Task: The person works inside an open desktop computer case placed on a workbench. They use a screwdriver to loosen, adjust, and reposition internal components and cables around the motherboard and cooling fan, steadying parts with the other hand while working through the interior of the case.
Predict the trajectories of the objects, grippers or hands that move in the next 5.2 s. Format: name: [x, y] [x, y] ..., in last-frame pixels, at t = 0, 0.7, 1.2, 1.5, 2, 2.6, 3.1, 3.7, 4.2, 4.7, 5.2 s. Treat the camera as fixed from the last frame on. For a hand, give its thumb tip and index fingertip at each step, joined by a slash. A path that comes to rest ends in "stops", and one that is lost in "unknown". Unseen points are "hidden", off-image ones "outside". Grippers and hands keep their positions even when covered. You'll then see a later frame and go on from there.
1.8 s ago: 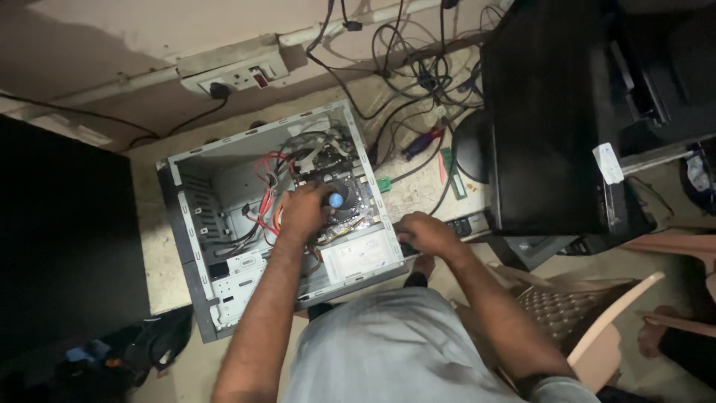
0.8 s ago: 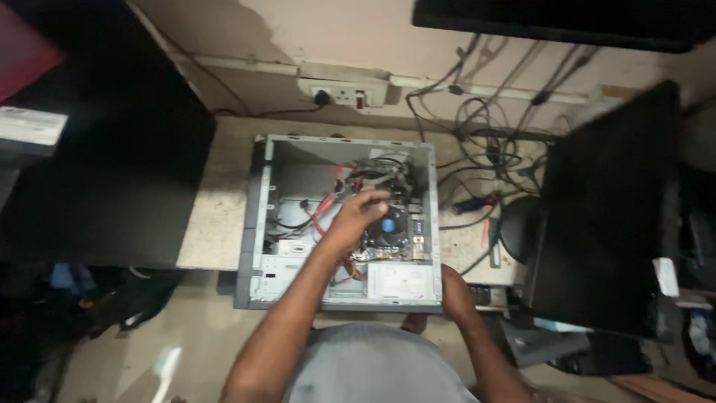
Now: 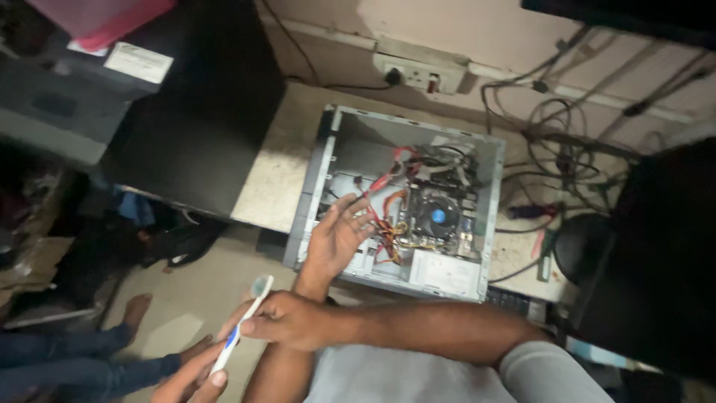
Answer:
white and blue toothbrush: [238, 329] [512, 301] [520, 300] [515, 288] [437, 261] [465, 227] [426, 209] [431, 199] [414, 195] [417, 193] [408, 205]
left hand: [332, 207]/[353, 196] [438, 241]/[439, 230] [444, 262]/[446, 250] [410, 250]/[410, 240] [429, 258]/[435, 235] [428, 208]/[440, 196] [401, 177]/[406, 169] [406, 169]/[407, 162] [395, 174]/[408, 160] [396, 175]/[400, 169] [394, 169]/[405, 160]
right hand: [236, 333]/[219, 339] [496, 293]/[504, 281] [505, 296]/[513, 287] [501, 288]/[514, 281] [440, 272]/[433, 252] [467, 256]/[470, 229] [437, 236]/[430, 213] [435, 216]/[427, 205] [422, 200]/[413, 196] [426, 197]/[422, 196] [414, 223]/[413, 216]

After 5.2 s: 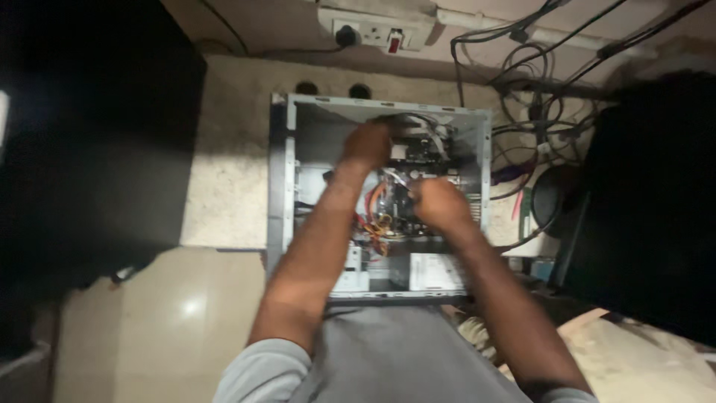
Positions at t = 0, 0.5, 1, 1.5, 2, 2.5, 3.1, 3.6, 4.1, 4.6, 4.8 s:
white and blue toothbrush: [407, 186] [443, 163] [438, 160] [444, 157] [492, 166] [432, 139] [427, 121] [443, 126] [456, 130] [462, 134] [464, 136]
bunch of red and grey cables: [379, 143] [388, 142] [388, 142] [390, 137] [404, 137] [395, 161] [398, 159] stops
left hand: [385, 147]/[395, 134] [398, 145]/[403, 130] [410, 144]/[391, 137] [407, 139]/[404, 131] [423, 139]/[412, 134] [441, 186]/[436, 151] [438, 182]/[431, 164] [435, 182]/[429, 162] [435, 186]/[432, 174] [439, 186]/[436, 164] [438, 183]/[435, 161]
right hand: [419, 206]/[415, 197] [459, 185]/[454, 182] [446, 186]/[445, 183] [448, 175]/[444, 171] [503, 188]/[498, 171] [444, 146]/[447, 144] [445, 126]/[443, 122] [461, 130]/[451, 121] [477, 141]/[468, 135] [479, 146]/[472, 139] [479, 150]/[470, 142]

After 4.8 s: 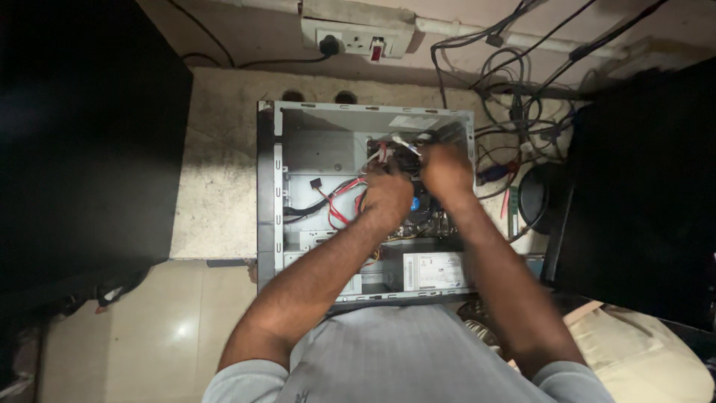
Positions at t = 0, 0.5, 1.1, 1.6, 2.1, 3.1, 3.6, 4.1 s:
white and blue toothbrush: [415, 151] [417, 154] [440, 153] [487, 197] [474, 207] [449, 170] stops
bunch of red and grey cables: [365, 175] [367, 175] [357, 170] [385, 152] [377, 147] [374, 145] [374, 146] [358, 146]
left hand: [397, 192]/[394, 174] [398, 198]/[395, 183] [394, 169]/[389, 166] [444, 164]/[447, 155] [431, 154]/[432, 148] [436, 136]/[440, 129] [424, 148]/[432, 136] [401, 146]/[422, 124]
right hand: [429, 163]/[422, 156] [426, 165]/[421, 159] [454, 165]/[449, 153] [499, 220]/[496, 199] [476, 235]/[466, 214] [445, 189]/[446, 178] [449, 197]/[451, 189] [443, 185]/[445, 178]

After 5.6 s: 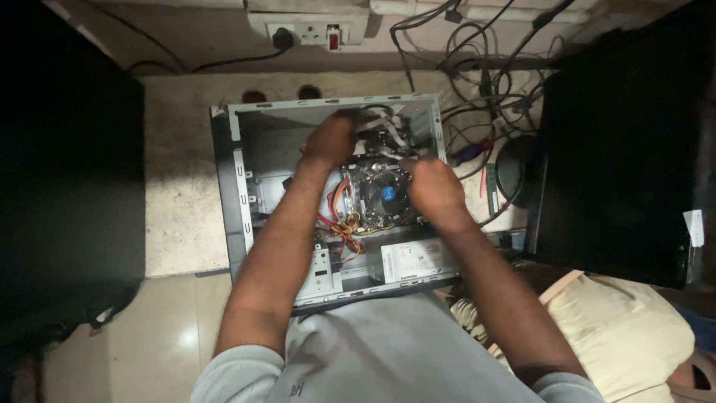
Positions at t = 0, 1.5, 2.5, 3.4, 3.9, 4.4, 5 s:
white and blue toothbrush: [403, 162] [404, 162] [413, 160] [411, 164] [410, 166] [439, 177] [439, 201]
right hand: [418, 177]/[402, 165] [413, 168]/[413, 172] [427, 177]/[415, 160] [426, 177]/[420, 169] [425, 169]/[428, 170] [444, 192]/[441, 170] [449, 232]/[434, 215]

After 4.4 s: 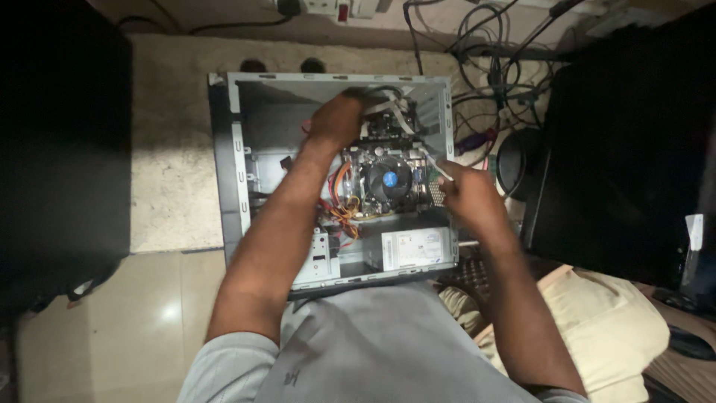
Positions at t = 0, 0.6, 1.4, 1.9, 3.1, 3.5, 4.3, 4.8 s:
white and blue toothbrush: [439, 169] [437, 193] [451, 205] [462, 213] [475, 190] [484, 187] [476, 194] [469, 206]
bunch of red and grey cables: [310, 127] [314, 123] [317, 116] [320, 112] [352, 110] stops
bunch of orange and yellow power wires: [340, 208] [340, 208] [340, 208] [340, 208] [344, 193] [344, 191] [354, 193] [361, 189]
left hand: [355, 119]/[369, 107] [362, 120]/[378, 99] [366, 108]/[384, 95] [372, 106]/[398, 83] [373, 210]/[367, 207] [366, 216]/[363, 214] [384, 213]/[379, 208] [384, 190]/[383, 190]
right hand: [442, 185]/[441, 162] [444, 224]/[431, 207] [453, 220]/[449, 207] [459, 223]/[451, 210] [498, 208]/[497, 198] [509, 206]/[507, 196] [504, 209]/[504, 200] [491, 221]/[493, 218]

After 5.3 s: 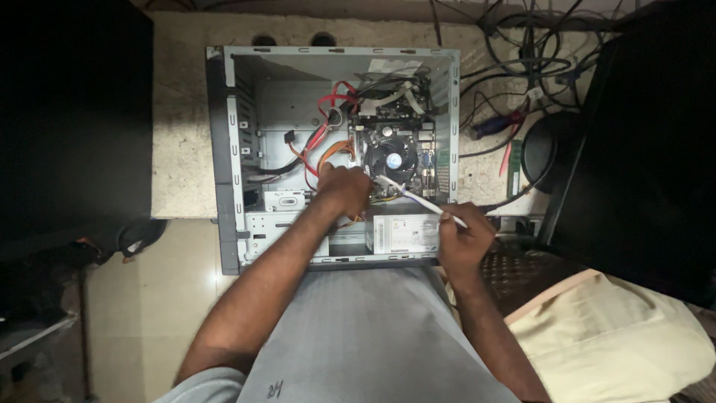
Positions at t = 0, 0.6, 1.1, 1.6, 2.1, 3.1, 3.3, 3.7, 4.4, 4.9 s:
white and blue toothbrush: [421, 200] [456, 144] [380, 171] [364, 167] [368, 163] [364, 132] [387, 147] [378, 144] [380, 109] [399, 88]
bunch of orange and yellow power wires: [347, 188] [340, 190] [330, 184] [328, 184] [331, 184] [329, 178] stops
left hand: [361, 202]/[358, 197] [356, 204]/[352, 203] [342, 191]/[340, 192] [341, 187]/[349, 181] [341, 185]/[339, 181] [341, 177]/[346, 170] stops
right hand: [447, 214]/[444, 208] [491, 181]/[493, 166] [399, 178]/[389, 165] [391, 172]/[364, 158] [388, 165]/[366, 151] [389, 129]/[368, 110] [414, 141]/[387, 131] [405, 139]/[379, 128] [400, 114]/[390, 91] [422, 84]/[418, 72]

